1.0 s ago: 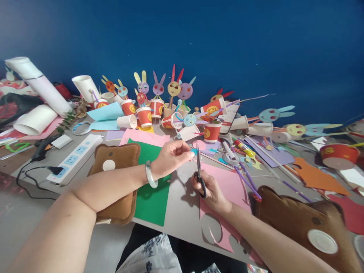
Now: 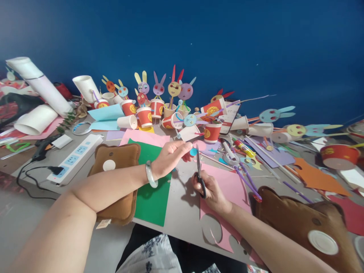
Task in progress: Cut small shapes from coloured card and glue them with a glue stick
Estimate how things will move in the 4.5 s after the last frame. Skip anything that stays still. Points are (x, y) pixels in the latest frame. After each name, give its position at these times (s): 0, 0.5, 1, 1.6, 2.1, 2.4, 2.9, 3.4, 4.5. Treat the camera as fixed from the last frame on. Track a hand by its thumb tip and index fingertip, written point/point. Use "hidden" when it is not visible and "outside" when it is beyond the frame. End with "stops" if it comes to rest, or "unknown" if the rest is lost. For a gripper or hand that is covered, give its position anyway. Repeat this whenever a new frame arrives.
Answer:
left hand: (194, 144)/(192, 154) (197, 154)/(192, 156) (198, 156)/(191, 157) (196, 154)/(191, 155) (196, 153)/(190, 154) (195, 153)/(190, 154) (195, 152)/(191, 155) (196, 155)/(191, 157) (197, 160)/(192, 158)

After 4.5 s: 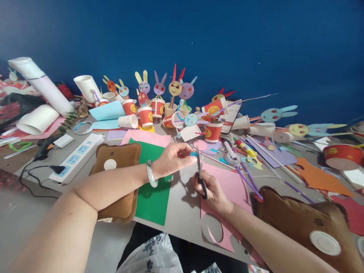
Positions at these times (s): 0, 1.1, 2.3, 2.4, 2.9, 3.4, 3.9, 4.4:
left hand: (198, 159)/(193, 157) (197, 156)/(190, 156) (196, 153)/(192, 154) (196, 153)/(192, 154) (196, 153)/(191, 154) (195, 153)/(190, 155) (195, 152)/(190, 153) (193, 150)/(190, 152)

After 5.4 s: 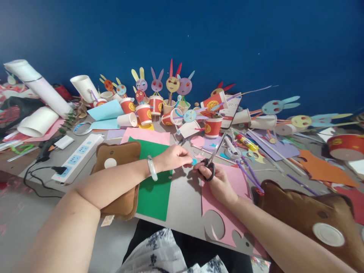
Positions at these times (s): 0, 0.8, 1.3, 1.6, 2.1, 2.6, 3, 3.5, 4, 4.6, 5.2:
black-handled scissors: (212, 159) (211, 159) (204, 171) (190, 196) (180, 196) (196, 164) (205, 164) (193, 174) (192, 175) (201, 158) (194, 161)
small blue card circle: (195, 162) (197, 167) (179, 161) (177, 173) (175, 165) stops
left hand: (192, 160)/(190, 166) (196, 166)/(194, 169) (177, 159)/(176, 160) (176, 171)/(175, 172) (169, 162)/(174, 164) (174, 158)/(178, 159) (187, 155)/(189, 153) (207, 144)/(207, 143) (207, 144)/(206, 146) (195, 165)/(194, 168) (168, 161)/(175, 160)
right hand: (200, 165)/(196, 170) (198, 167)/(199, 171) (193, 179)/(198, 182) (188, 199)/(191, 198) (186, 197)/(186, 194) (199, 172)/(203, 172) (201, 168)/(203, 167) (197, 180)/(201, 181) (196, 181)/(201, 182) (201, 164)/(201, 168) (195, 168)/(200, 174)

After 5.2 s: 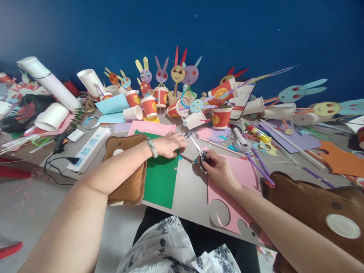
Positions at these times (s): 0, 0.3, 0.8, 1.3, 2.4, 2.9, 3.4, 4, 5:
black-handled scissors: (200, 153) (194, 156) (189, 154) (181, 180) (179, 184) (178, 185) (177, 193) (176, 188) (175, 187)
left hand: (174, 153)/(181, 152) (173, 154)/(179, 154) (172, 154)/(181, 151) (172, 152)/(182, 148) (177, 151)/(174, 152) (173, 150)/(176, 159) (173, 150)/(176, 159) (173, 148)/(177, 156) (184, 154)/(184, 156)
right hand: (202, 160)/(206, 166) (193, 161)/(198, 166) (190, 160)/(194, 162) (190, 178)/(188, 178) (190, 184)/(186, 180) (187, 185)/(187, 181) (189, 186)/(190, 187) (188, 186)/(189, 183) (186, 188)/(189, 182)

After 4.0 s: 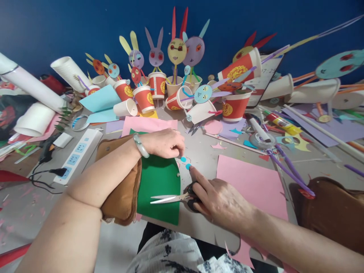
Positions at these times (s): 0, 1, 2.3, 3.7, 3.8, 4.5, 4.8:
black-handled scissors: (181, 198) (179, 196) (189, 197) (227, 159) (228, 159) stops
small blue card circle: (184, 159) hidden hidden (210, 163) stops
small blue card circle: (188, 166) (188, 166) (192, 170) (214, 166) stops
left hand: (175, 150)/(180, 159) (189, 157)/(189, 159) (189, 166)/(188, 167) (218, 163)/(204, 164) stops
right hand: (195, 196)/(197, 191) (193, 198)/(196, 190) (199, 195)/(199, 195) (210, 166)/(224, 168) stops

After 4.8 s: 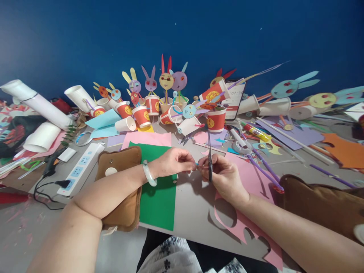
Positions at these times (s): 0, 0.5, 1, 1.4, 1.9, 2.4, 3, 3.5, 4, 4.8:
black-handled scissors: (210, 160) (212, 155) (211, 156) (208, 157) (199, 167) stops
small blue card circle: (197, 165) (196, 163) (195, 165) (191, 147) (190, 147) (190, 150) (190, 153) (190, 153) (190, 152) (189, 150)
small blue card circle: (197, 165) (196, 163) (195, 165) (190, 147) (189, 147) (189, 150) (189, 153) (189, 153) (189, 152) (188, 150)
left hand: (202, 168)/(193, 167) (198, 152)/(193, 164) (195, 169)/(191, 171) (191, 147)/(190, 152) (192, 149)/(188, 151) (193, 151)/(189, 153) (192, 155)/(187, 157) (191, 155)/(187, 156) (192, 155)/(186, 156) (189, 152)/(186, 153)
right hand: (198, 167)/(209, 168) (198, 164)/(210, 166) (197, 165)/(208, 167) (199, 164)/(197, 167) (199, 179)/(200, 180) (199, 180)/(200, 182) stops

